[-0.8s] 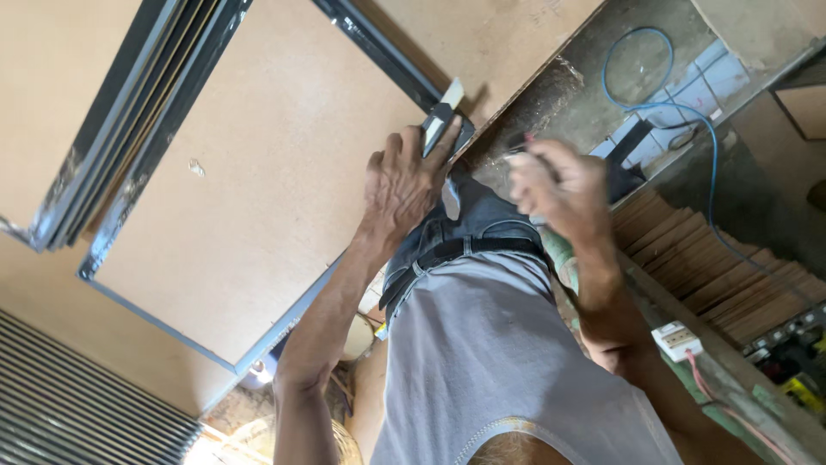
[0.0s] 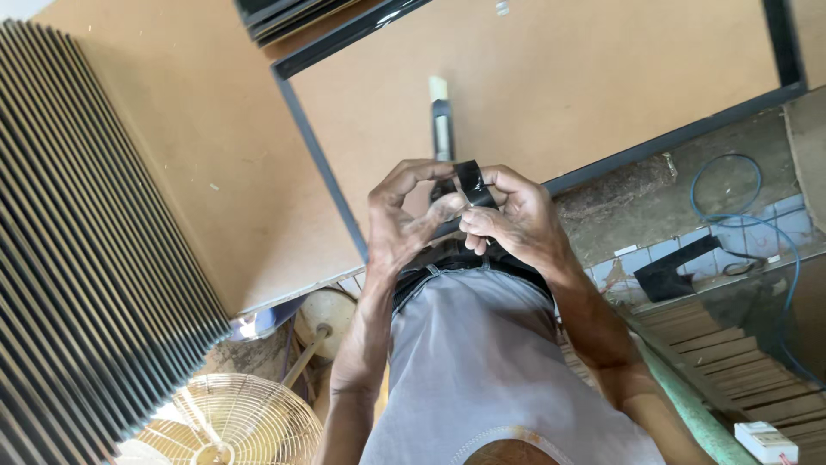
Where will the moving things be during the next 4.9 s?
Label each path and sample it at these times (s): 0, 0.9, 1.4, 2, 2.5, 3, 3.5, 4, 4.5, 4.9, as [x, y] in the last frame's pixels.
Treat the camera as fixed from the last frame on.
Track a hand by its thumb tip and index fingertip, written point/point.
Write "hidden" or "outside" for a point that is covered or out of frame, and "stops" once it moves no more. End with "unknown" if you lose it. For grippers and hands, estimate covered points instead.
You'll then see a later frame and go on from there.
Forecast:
black utility knife: [441, 132] [441, 132] [441, 132] [441, 132] [441, 132] [441, 132] [455, 177] [320, 251] [367, 230] [439, 133]
roll of black tape: [472, 191] [369, 223] [430, 304] [426, 293] [421, 284] [415, 282] [414, 278] [418, 287] [459, 284] [573, 194]
left hand: [454, 195]/[443, 170] [327, 80]/[300, 51] unknown
right hand: [470, 213]/[463, 189] [367, 231]/[388, 188] [438, 316]/[451, 288] [419, 270]/[432, 261] [420, 277]/[414, 272] [413, 274]/[407, 274] [410, 274]/[404, 273] [407, 269]/[404, 274] [466, 290]/[460, 284] [587, 196]/[573, 185]

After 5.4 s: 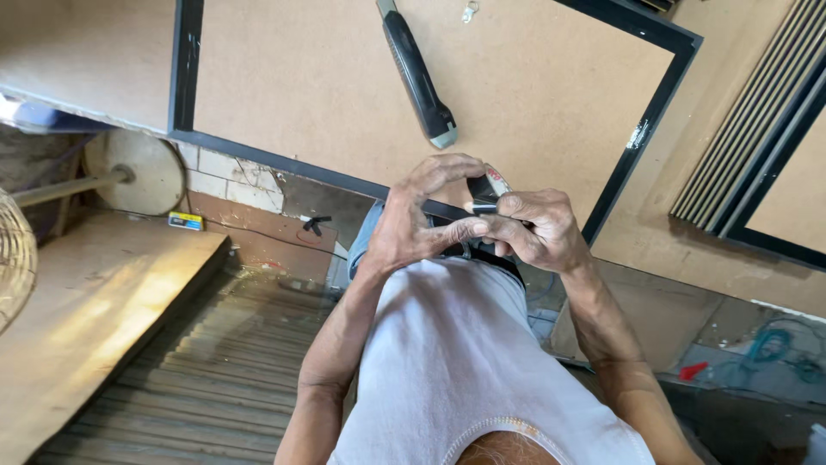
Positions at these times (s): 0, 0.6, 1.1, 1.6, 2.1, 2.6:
roll of black tape: [487, 194] [459, 175] [453, 161] [411, 198] [407, 188] [525, 230]
left hand: [482, 229]/[474, 172] [447, 238]/[432, 203] [424, 189]/[417, 176] [224, 127]/[210, 124] [228, 115]/[163, 113] unknown
right hand: [485, 218]/[480, 216] [452, 225]/[438, 211] [445, 200]/[437, 175] [428, 208]/[414, 166] [420, 197]/[407, 156] [548, 241]/[536, 193]

